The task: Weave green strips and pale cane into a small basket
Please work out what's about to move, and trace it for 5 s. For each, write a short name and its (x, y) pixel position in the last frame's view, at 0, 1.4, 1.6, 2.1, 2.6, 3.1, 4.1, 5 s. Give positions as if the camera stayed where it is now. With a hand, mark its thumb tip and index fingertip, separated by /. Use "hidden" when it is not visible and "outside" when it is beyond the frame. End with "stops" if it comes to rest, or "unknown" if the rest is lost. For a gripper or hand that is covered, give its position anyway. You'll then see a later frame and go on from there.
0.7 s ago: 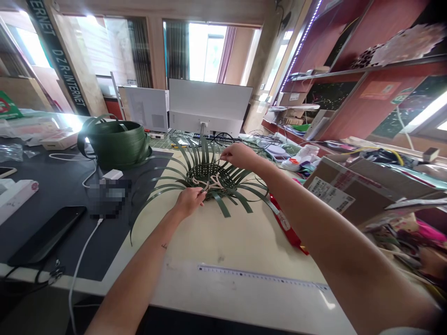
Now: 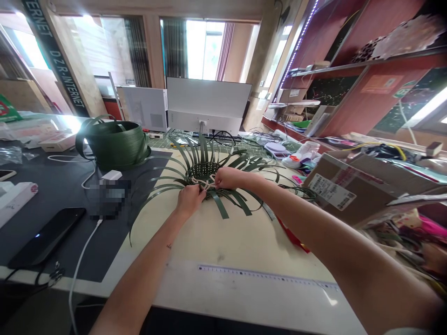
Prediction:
long thin green strip: (269, 171) (274, 169) (273, 169) (276, 172) (276, 169) (235, 154) (223, 146) (214, 163)
right hand: (219, 187)/(218, 190) (213, 181)/(214, 176) (216, 173)/(217, 175) (216, 167)/(220, 169) (215, 169)/(224, 171) (231, 150)/(244, 153) (231, 136)/(228, 140) (220, 159)/(207, 143)

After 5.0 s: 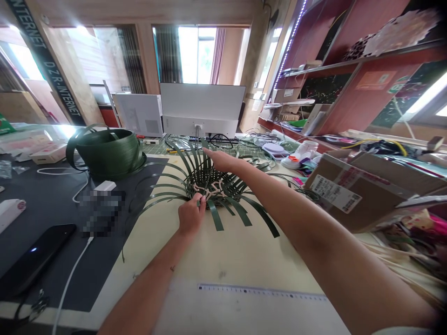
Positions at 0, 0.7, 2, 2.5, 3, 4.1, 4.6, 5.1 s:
long thin green strip: (211, 168) (276, 176) (283, 179) (282, 181) (281, 183) (278, 183) (280, 184) (286, 182)
left hand: (203, 197)/(202, 199) (204, 199)/(203, 204) (207, 191)/(201, 208) (204, 197)/(201, 209) (207, 194)/(204, 202) (208, 198)/(206, 193) (212, 197)/(211, 183) (213, 193)/(212, 189)
right hand: (216, 164)/(203, 148) (204, 182)/(205, 182) (218, 195)/(219, 198) unknown

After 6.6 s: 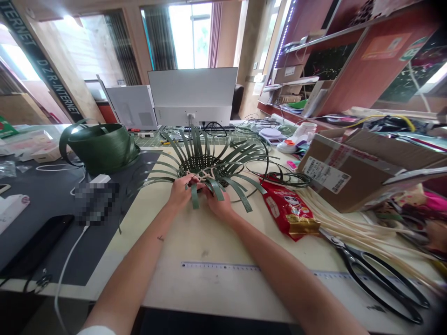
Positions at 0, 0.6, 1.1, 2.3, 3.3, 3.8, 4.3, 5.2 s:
long thin green strip: (266, 167) (265, 164) (265, 160) (264, 162) (261, 169) (206, 236) (224, 210) (248, 176)
left hand: (203, 182)/(200, 185) (200, 174)/(197, 174) (201, 172)/(198, 176) (203, 169)/(199, 177) (202, 172)/(197, 173) unknown
right hand: (207, 190)/(203, 190) (205, 188)/(201, 192) (210, 187)/(204, 189) (211, 180)/(209, 186) (212, 179)/(209, 178) (183, 173)/(179, 174) (200, 152)/(199, 155) (231, 164)/(230, 166)

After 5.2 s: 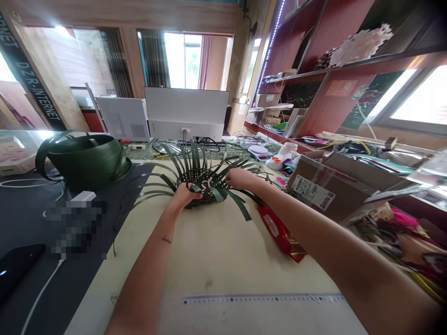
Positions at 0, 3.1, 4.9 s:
long thin green strip: (247, 195) (256, 212) hidden
right hand: (230, 183)/(228, 184) (218, 205)/(214, 203) unknown

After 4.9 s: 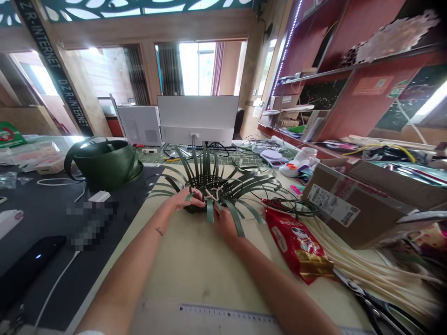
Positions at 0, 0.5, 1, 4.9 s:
left hand: (204, 207)/(202, 203) (183, 210)/(186, 204) (190, 206)/(190, 210) (211, 193)/(210, 193)

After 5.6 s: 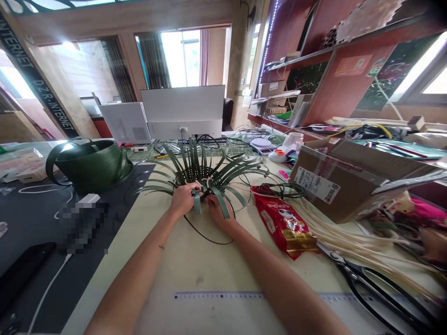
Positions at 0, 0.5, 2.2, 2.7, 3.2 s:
long thin green strip: (211, 240) hidden (237, 218) stops
left hand: (202, 191)/(201, 192) (203, 194)/(203, 195) (171, 216)/(172, 221) (169, 193)/(167, 190) (177, 187)/(173, 185)

